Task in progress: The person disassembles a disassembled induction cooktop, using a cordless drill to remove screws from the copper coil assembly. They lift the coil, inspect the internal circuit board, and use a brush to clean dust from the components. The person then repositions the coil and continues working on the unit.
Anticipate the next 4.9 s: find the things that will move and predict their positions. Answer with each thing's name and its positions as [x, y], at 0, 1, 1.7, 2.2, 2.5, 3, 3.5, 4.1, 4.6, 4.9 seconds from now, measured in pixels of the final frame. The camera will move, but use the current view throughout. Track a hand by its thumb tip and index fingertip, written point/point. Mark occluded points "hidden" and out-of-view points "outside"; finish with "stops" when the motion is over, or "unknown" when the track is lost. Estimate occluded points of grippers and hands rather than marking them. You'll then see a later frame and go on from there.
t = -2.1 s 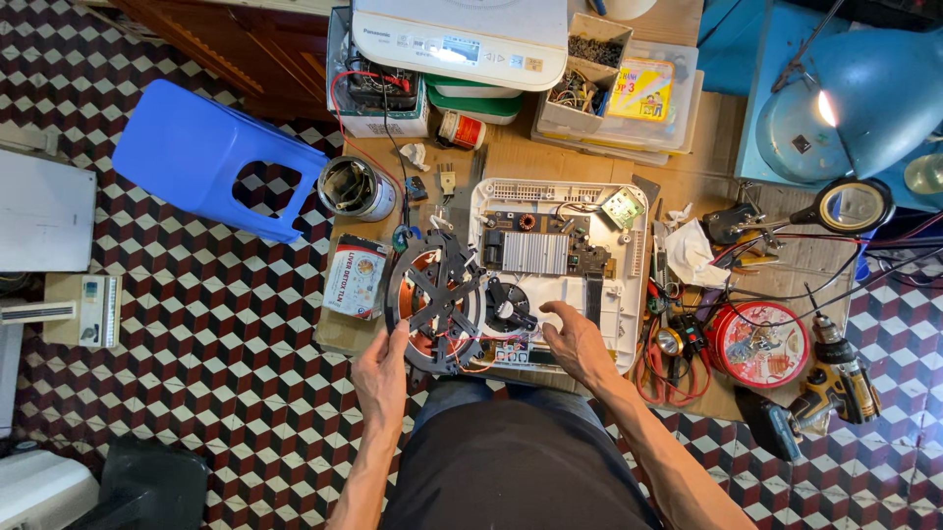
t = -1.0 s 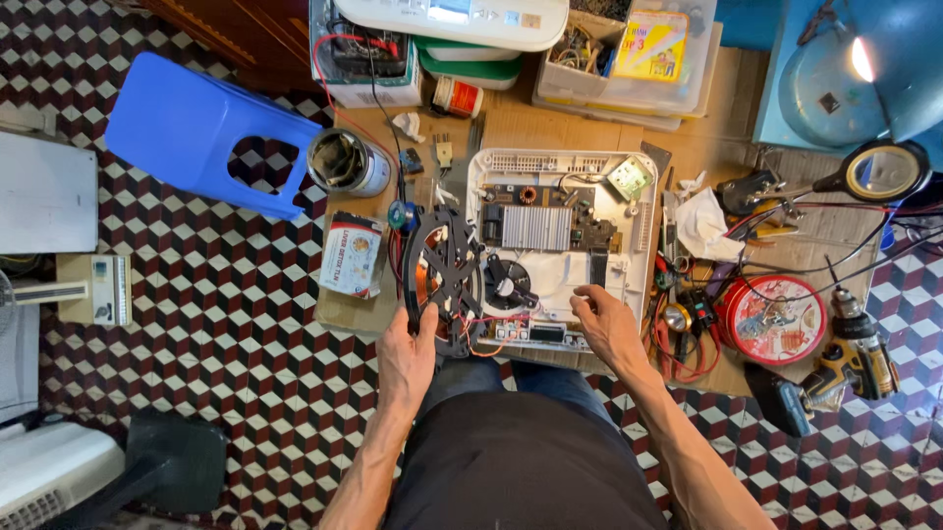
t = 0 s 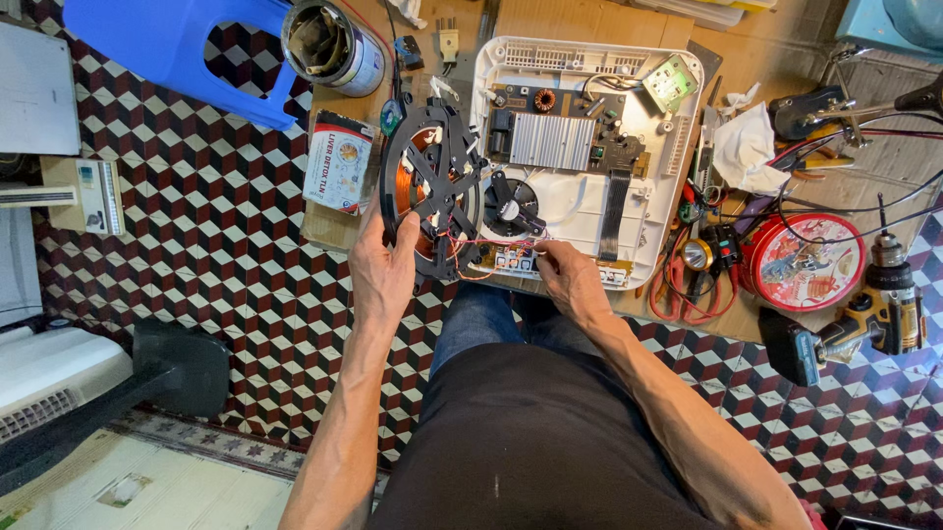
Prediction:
round copper coil in black frame: [432, 187] [429, 180] [425, 182] [422, 187] [426, 185] [422, 189] [448, 204] [444, 185] [430, 176] [415, 176]
small white and red tea box: [339, 163] [339, 163] [339, 163] [339, 163] [339, 163] [339, 163] [339, 163] [339, 163] [333, 147] [397, 164]
left hand: [413, 217]/[405, 189] [423, 217]/[403, 190] [415, 218]/[404, 192] [412, 218]/[403, 189] [412, 218]/[403, 190] [408, 223]/[391, 185] [447, 234]/[429, 191] [449, 260]/[423, 211] [354, 173]/[280, 112] [409, 208]/[337, 126]
right hand: [541, 260]/[538, 249] [529, 269]/[530, 266] [526, 263]/[529, 263] [528, 262]/[533, 260] [528, 267]/[529, 261] [551, 295]/[552, 268] [586, 266]/[595, 249] [437, 182]/[480, 130] [445, 171]/[473, 130] [426, 166]/[459, 123]

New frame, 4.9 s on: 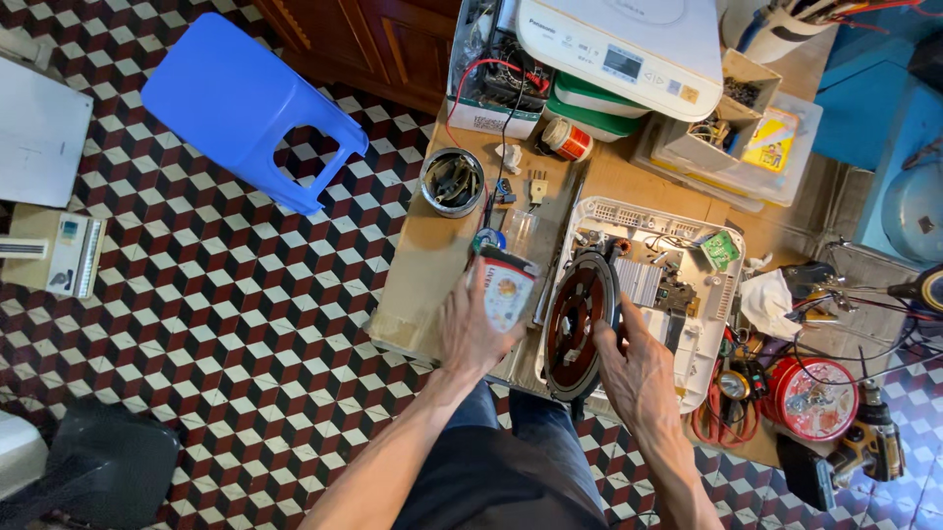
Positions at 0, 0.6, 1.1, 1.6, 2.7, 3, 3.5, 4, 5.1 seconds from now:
round copper coil in black frame: [579, 324] [522, 272] [526, 313] [547, 310] [509, 296] [509, 297] [516, 306] [514, 304] [516, 320]
small white and red tea box: [504, 290] [502, 260] hidden hidden hidden hidden hidden hidden hidden
left hand: [518, 332]/[472, 258] [460, 262]/[486, 260] [508, 307]/[501, 304] [518, 293]/[514, 300] [465, 278]/[469, 275] [467, 277]/[466, 275] [470, 282]/[453, 270] [471, 280]/[467, 274] [429, 269]/[422, 257]
right hand: [604, 323]/[617, 287] [481, 302]/[520, 267] [559, 382]/[581, 356] [608, 403]/[621, 391] [632, 391]/[642, 380] [628, 397]/[634, 385] [580, 310]/[575, 305] [569, 305]/[566, 307] [667, 395]/[662, 386]

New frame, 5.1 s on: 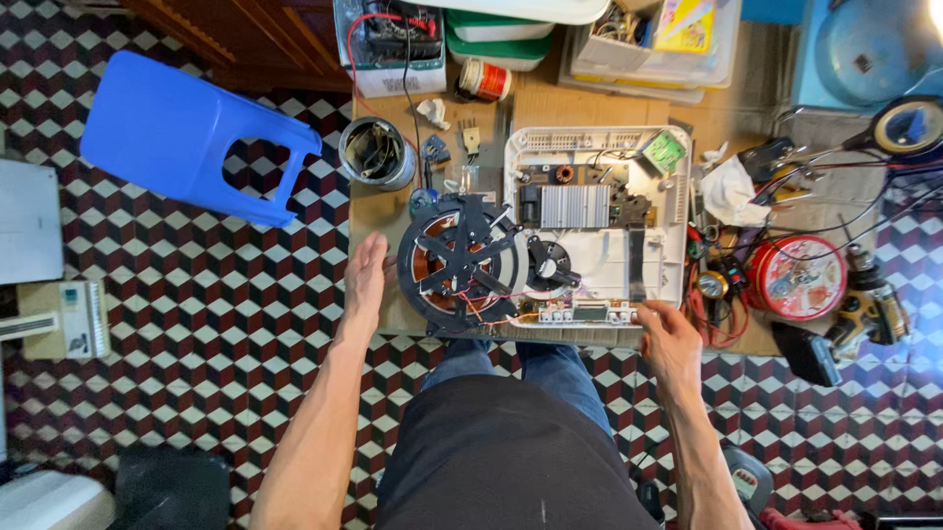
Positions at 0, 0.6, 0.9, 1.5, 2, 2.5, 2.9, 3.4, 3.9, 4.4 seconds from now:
small crumpled white tissue: [432, 112] [432, 112] [432, 112] [432, 112] [432, 112] [432, 112] [436, 121] [508, 116] [617, 170] [620, 208]
left hand: [380, 243]/[377, 235] [434, 273]/[445, 262] [624, 247]/[608, 234] [630, 202]/[603, 172] [606, 193]/[585, 181] [591, 198]/[573, 190] [461, 139]/[446, 132] [507, 134]/[503, 137] [584, 183]/[583, 184] [607, 215]/[600, 196]
right hand: [642, 312]/[641, 305] [697, 270]/[687, 289] [730, 256]/[742, 201] [692, 220]/[687, 199] [649, 170]/[675, 97] [625, 146]/[628, 117] [621, 146]/[627, 102] [620, 163]/[607, 166] [626, 165]/[623, 182] [616, 211]/[607, 216]

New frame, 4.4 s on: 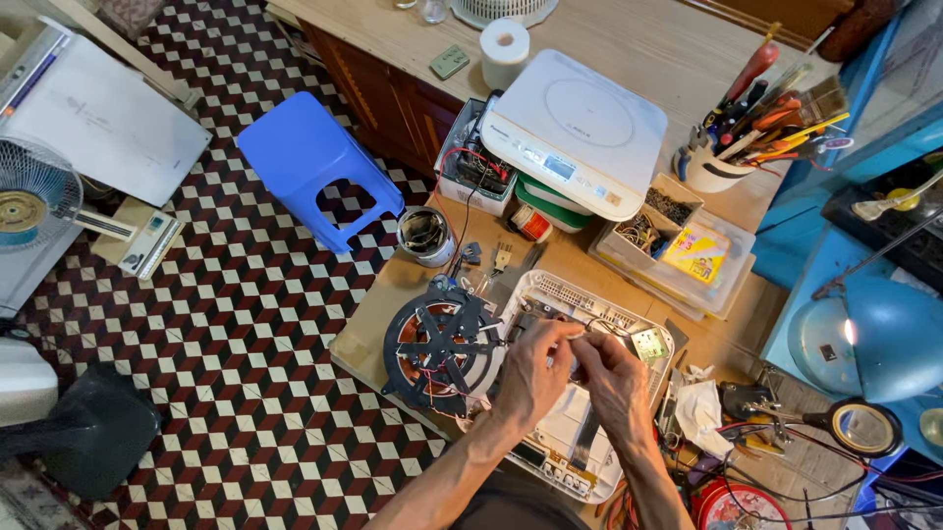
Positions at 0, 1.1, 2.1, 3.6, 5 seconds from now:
small crumpled white tissue: [572, 339] [579, 389] [584, 430] hidden [620, 386]
paintbrush with orange handle: [807, 109] hidden hidden [801, 105] [619, 427]
left hand: [567, 344]/[569, 327] [575, 390]/[574, 385] [585, 443]/[588, 425] [587, 300]/[595, 303] [624, 400]/[621, 377]
right hand: [579, 347]/[573, 349] [592, 385]/[590, 384] [604, 444]/[594, 444] [826, 105]/[852, 98] [633, 421]/[619, 413]

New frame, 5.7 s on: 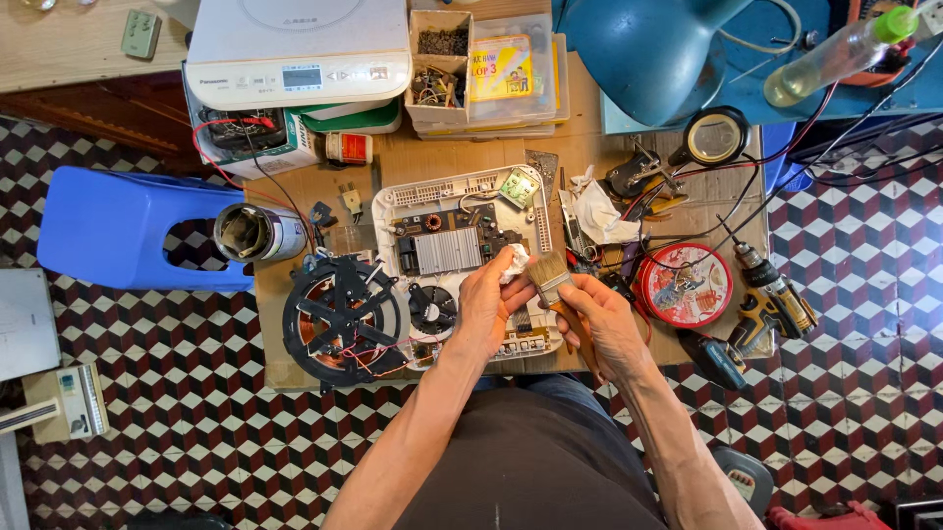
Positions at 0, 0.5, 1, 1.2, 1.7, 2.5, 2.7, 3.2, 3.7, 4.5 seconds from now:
small crumpled white tissue: [514, 262] [539, 270] [528, 256] [521, 262] [533, 260] [525, 268] [526, 260] [527, 247] [546, 244] [509, 253]
paintbrush with orange handle: [558, 294] [546, 302] [555, 295] [567, 289] [538, 296] [545, 292] [570, 286] [559, 271] [574, 253] [563, 256]
left hand: [504, 252]/[520, 253] [534, 261]/[538, 250] [526, 245]/[540, 250] [517, 253]/[531, 249] [529, 260]/[540, 250] [512, 239]/[528, 249] [508, 236]/[533, 234] [504, 232]/[531, 220] [534, 257]/[535, 228] [510, 247]/[506, 260]
right hand: [567, 287]/[556, 288] [548, 288]/[539, 288] [564, 284]/[551, 280] [579, 274]/[563, 275] [537, 275]/[540, 293] [557, 271]/[548, 278] [583, 268]/[572, 276] [563, 264]/[555, 256] [552, 256]/[558, 244] [556, 268]/[554, 253]

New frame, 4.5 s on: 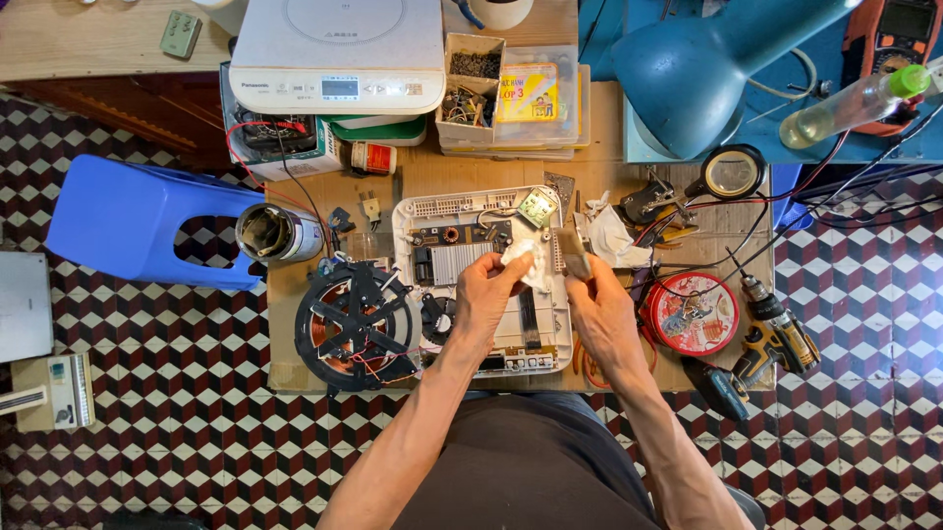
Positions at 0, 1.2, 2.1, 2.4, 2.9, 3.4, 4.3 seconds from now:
small crumpled white tissue: [526, 264] [520, 264] [501, 257] [504, 255] [488, 258] [472, 261] [438, 234]
paintbrush with orange handle: [579, 269] [565, 288] [536, 284] [533, 283] [529, 283] [514, 280] outside
left hand: [528, 258]/[522, 270] [522, 271]/[531, 281] [485, 258]/[510, 259] [512, 264]/[521, 269] [496, 261]/[513, 271] [478, 260]/[496, 270] [426, 225]/[438, 216]
right hand: [573, 280]/[570, 266] [539, 307]/[555, 254] [518, 288]/[536, 266] [517, 294]/[538, 263] [515, 291]/[535, 264] [503, 290]/[501, 290] outside

